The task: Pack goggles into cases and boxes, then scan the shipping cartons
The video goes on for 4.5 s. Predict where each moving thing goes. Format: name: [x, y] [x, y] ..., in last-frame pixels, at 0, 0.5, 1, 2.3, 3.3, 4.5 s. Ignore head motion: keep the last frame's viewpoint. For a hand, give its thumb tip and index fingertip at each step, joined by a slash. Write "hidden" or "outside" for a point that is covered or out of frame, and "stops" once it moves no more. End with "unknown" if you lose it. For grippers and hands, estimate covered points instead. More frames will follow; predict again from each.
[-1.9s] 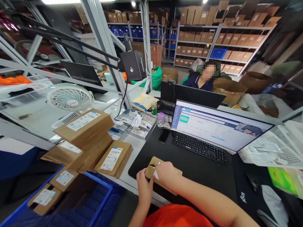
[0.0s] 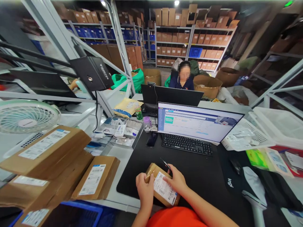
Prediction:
small cardboard box with white shipping label: [162, 185] [159, 185] [155, 186] [158, 185] [158, 181] [158, 181]
thin black craft knife: [167, 165] [163, 165] [157, 164] [168, 177] hidden hidden
left hand: [151, 174]/[148, 179] [146, 174]/[142, 174] unknown
right hand: [166, 178]/[166, 165] [159, 182]/[162, 169] [153, 180]/[156, 165] [173, 187]/[168, 176] [185, 199]/[176, 187] [216, 154]/[216, 152]

